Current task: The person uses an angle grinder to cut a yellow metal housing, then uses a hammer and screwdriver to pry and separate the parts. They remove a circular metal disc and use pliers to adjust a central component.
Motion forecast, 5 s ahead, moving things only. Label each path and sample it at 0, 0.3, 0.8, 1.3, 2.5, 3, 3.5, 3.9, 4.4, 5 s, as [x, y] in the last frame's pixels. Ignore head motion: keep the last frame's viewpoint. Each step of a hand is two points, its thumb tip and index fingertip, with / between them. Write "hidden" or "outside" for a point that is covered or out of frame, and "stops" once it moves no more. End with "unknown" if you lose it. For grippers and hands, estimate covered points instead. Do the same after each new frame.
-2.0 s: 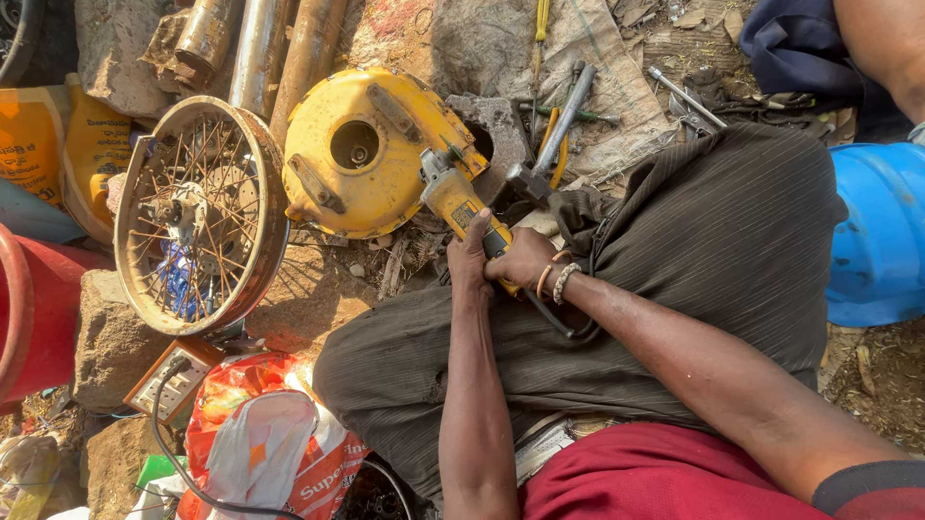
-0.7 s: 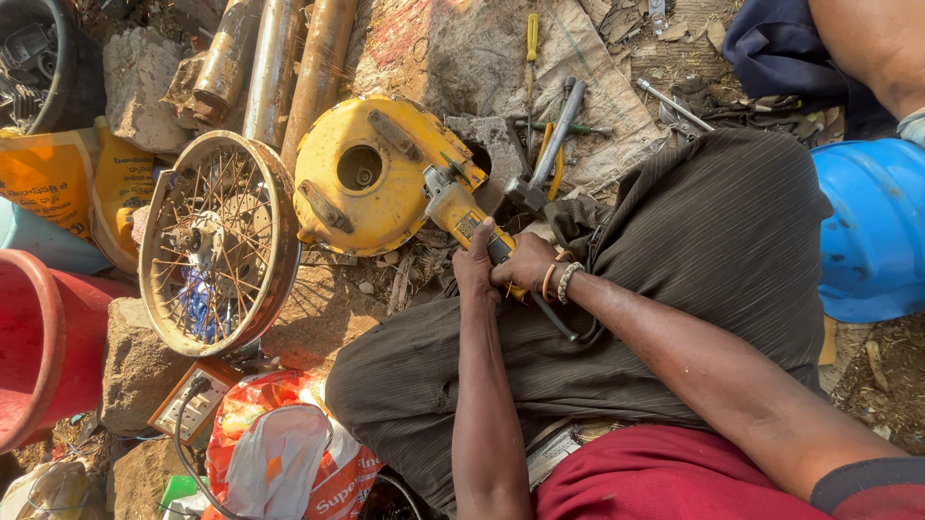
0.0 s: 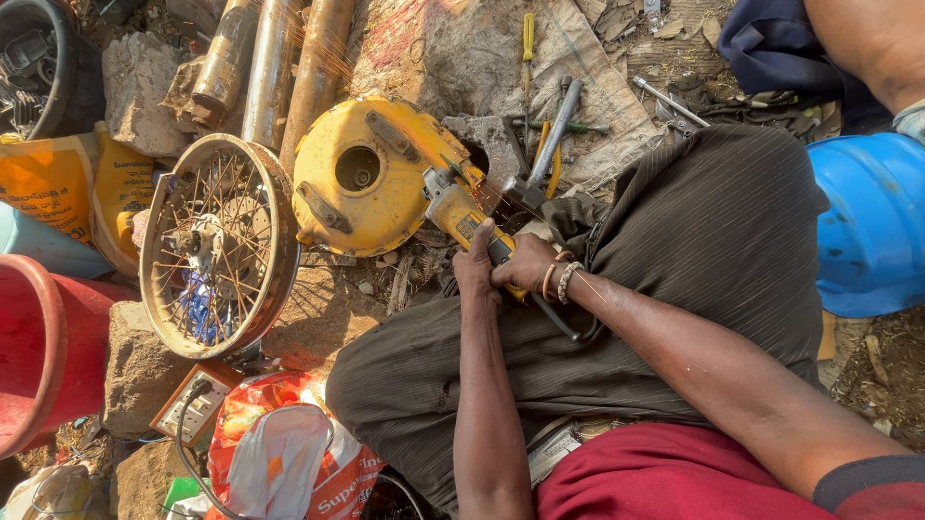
yellow angle grinder: [464, 220] [465, 220] [466, 221] [466, 224] [446, 217] [453, 195] [494, 107] outside outside outside
left hand: [487, 222]/[490, 231] [487, 223]/[490, 232] [487, 225]/[490, 233] [489, 228]/[492, 237] [466, 225]/[470, 233] [480, 222]/[463, 193] [494, 129]/[471, 106] [601, 131]/[567, 104] [615, 111]/[599, 96] [621, 124]/[624, 115]
right hand: [497, 282]/[511, 266] [498, 282]/[511, 268] [499, 284]/[513, 265] [500, 287]/[512, 281] [481, 288]/[491, 268] [476, 265]/[465, 216] [511, 171]/[497, 140] [558, 38]/[569, 7] [586, 10]/outside [607, 6]/outside

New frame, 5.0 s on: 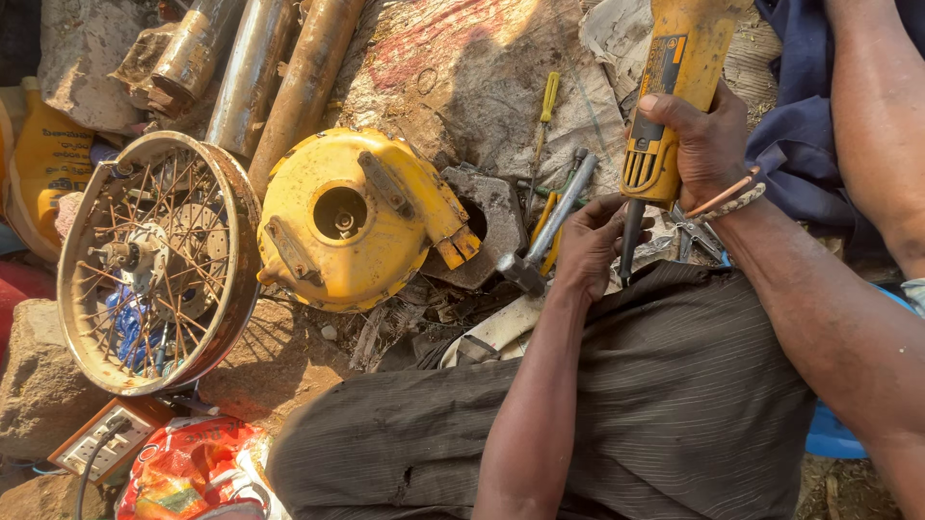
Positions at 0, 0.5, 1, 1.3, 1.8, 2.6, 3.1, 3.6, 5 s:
yellow angle grinder: [681, 75] [657, 85] [654, 88] [657, 80] [687, 137] [696, 141] [666, 132] stops
steel hammer: [546, 237] [546, 237] [546, 237] [546, 237] [546, 237] [546, 237] [566, 239] [559, 197] [511, 126]
left hand: [629, 209]/[632, 196] [648, 208]/[650, 205] [662, 211]/[626, 198] [666, 204]/[626, 189] [424, 339]/[415, 325] [420, 311]/[404, 301] [356, 243]/[318, 225] [334, 241]/[318, 221] [329, 238]/[324, 217]
right hand: [647, 103]/[655, 84] [635, 113]/[645, 88] [639, 116]/[651, 96] [637, 113]/[649, 93] [675, 185]/[705, 171] [679, 171]/[712, 126] [585, 248]/[580, 235] [595, 214]/[602, 202] [550, 134]/[575, 127]

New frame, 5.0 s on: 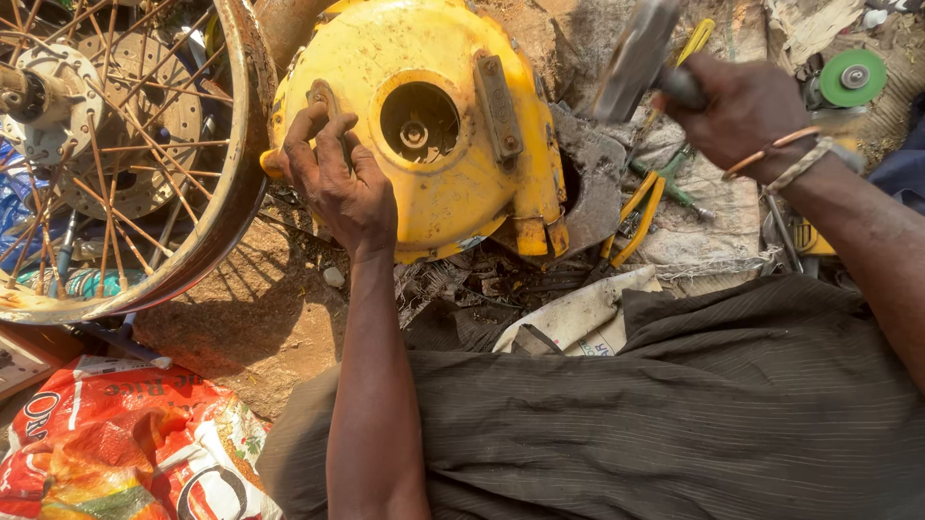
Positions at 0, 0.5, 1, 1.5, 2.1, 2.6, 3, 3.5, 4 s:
yellow metal housing: [419, 130] [419, 129] [420, 130] [420, 120] [420, 105] [420, 118] stops
steel hammer: [668, 78] [685, 75] [662, 89] [648, 117] [713, 51] [758, 57] [646, 125] [651, 131] [589, 218]
left hand: [353, 152]/[355, 121] [353, 139]/[356, 116] [357, 135]/[357, 112] [357, 121]/[358, 99] [353, 92]/[355, 63] [357, 89]/[344, 55] [361, 83]/[348, 56] [359, 68]/[326, 35] [362, 77]/[326, 44]
right hand: [665, 99]/[693, 99] [668, 104]/[692, 97] [655, 124]/[685, 115] [649, 137]/[676, 135] [682, 71]/[698, 40] [705, 82]/[736, 30] [640, 186]/[655, 138] [647, 189]/[663, 143] [619, 255]/[603, 227]

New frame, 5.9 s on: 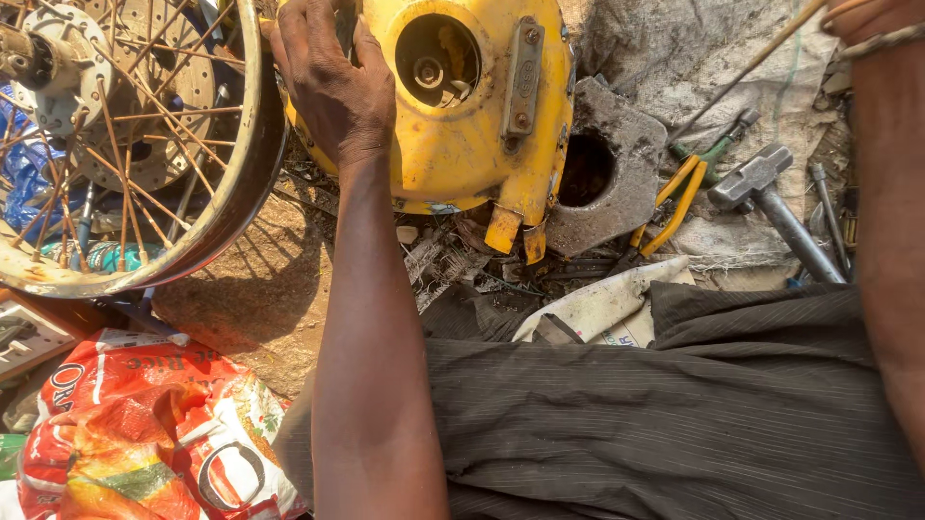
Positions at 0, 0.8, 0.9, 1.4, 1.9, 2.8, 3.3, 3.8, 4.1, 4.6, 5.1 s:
yellow metal housing: [434, 84] [450, 81] [450, 80] [451, 76] [453, 72] [455, 98] [457, 110] [451, 61] [445, 69] [439, 69] [440, 81]
yellow-handled screwdriver: hidden [652, 99] [648, 105] [573, 268] [557, 337] [600, 216] [602, 278] [673, 145] [729, 212] [745, 233] [636, 209]
left hand: [359, 28]/outside [380, 14]/outside [381, 14]/outside [388, 7]/outside [391, 8]/outside [399, 33]/outside [406, 40]/[378, 5] [375, 5]/outside [366, 43]/[336, 1] [354, 35]/outside [364, 59]/[328, 11]

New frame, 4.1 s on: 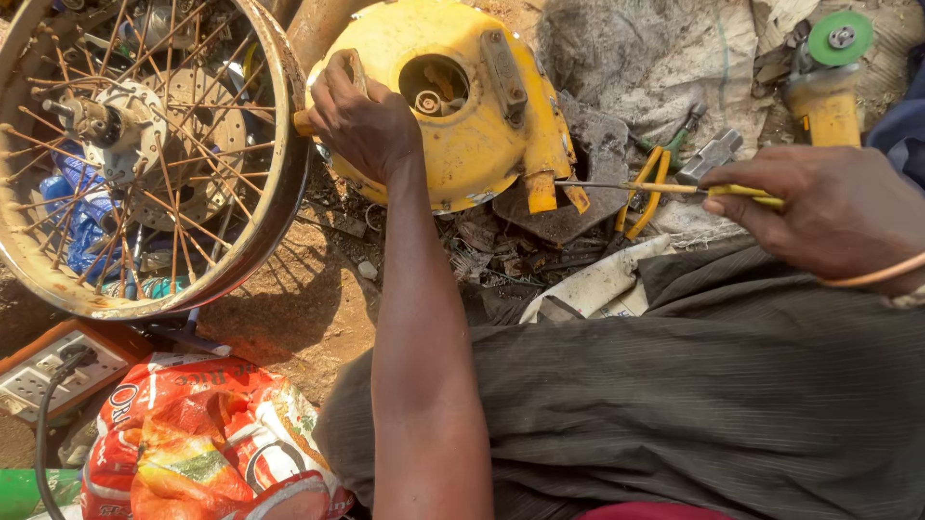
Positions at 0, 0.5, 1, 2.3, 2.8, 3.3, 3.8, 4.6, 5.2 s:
yellow metal housing: [434, 104] [429, 105] [431, 113] [436, 107] [434, 112] [427, 116] [424, 102] [434, 50] [438, 60]
yellow-handled screwdriver: [694, 189] [715, 208] [613, 194] hidden [613, 198] [773, 116] [735, 132] [785, 153] [738, 154]
left hand: [366, 90]/[339, 60] [355, 85]/[322, 50] [365, 103]/[335, 66] [377, 88]/[358, 65] [372, 95]/[355, 75] [451, 252]/[432, 162] [424, 172]/[434, 136] [466, 113]/[452, 43] [475, 109]/[447, 52]
right hand: [712, 205]/[712, 182] [730, 231]/[728, 212] [623, 198]/[621, 193] [526, 191]/[541, 183] [621, 212]/[628, 201] [802, 116]/[803, 118] [766, 132]/[771, 129] [822, 149]/[830, 148] [759, 165]/[774, 159]

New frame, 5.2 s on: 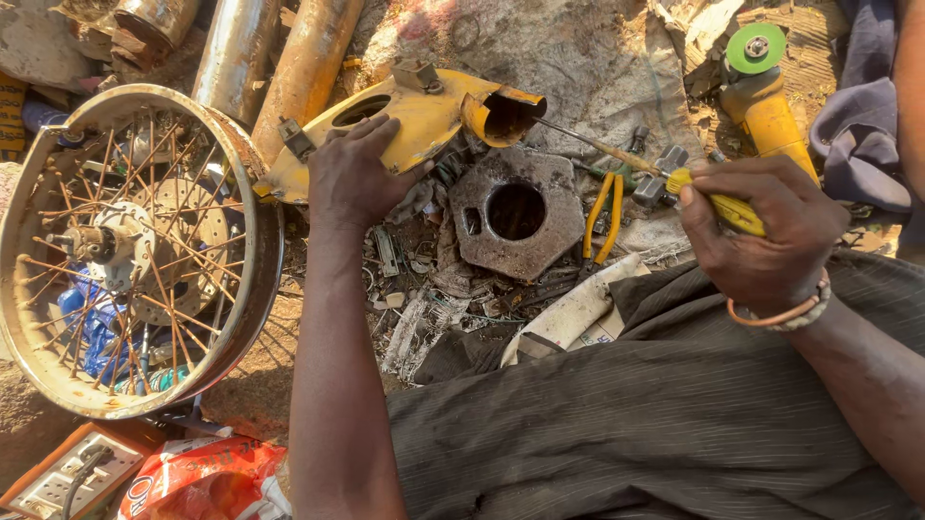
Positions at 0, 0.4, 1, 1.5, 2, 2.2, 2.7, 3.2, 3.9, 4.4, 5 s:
yellow metal housing: [390, 130] [385, 129] [384, 126] [387, 130] [391, 125] [386, 131] [384, 144] [381, 144] stops
yellow-handled screwdriver: [665, 176] [634, 164] [602, 210] [621, 140] [624, 179] [656, 119] [671, 60] [643, 151] [621, 178] [623, 224] [567, 249]
left hand: [432, 166]/[398, 121] [430, 172]/[401, 131] [439, 166]/[415, 127] [436, 178]/[416, 129] [451, 170]/[432, 129] [454, 168]/[434, 130] [445, 194]/[424, 145] [431, 196]/[412, 147] [429, 204]/[412, 157] [405, 223]/[376, 168] [411, 208]/[385, 159]
right hand: [686, 184]/[698, 176] [632, 186]/[647, 172] [602, 218]/[613, 224] [651, 161]/[637, 138] [631, 207]/[632, 175] [653, 143]/[679, 133] [674, 60]/[727, 33] [647, 160]/[658, 159] [629, 194]/[636, 190] [648, 245]/[629, 220] [580, 254]/[560, 250]

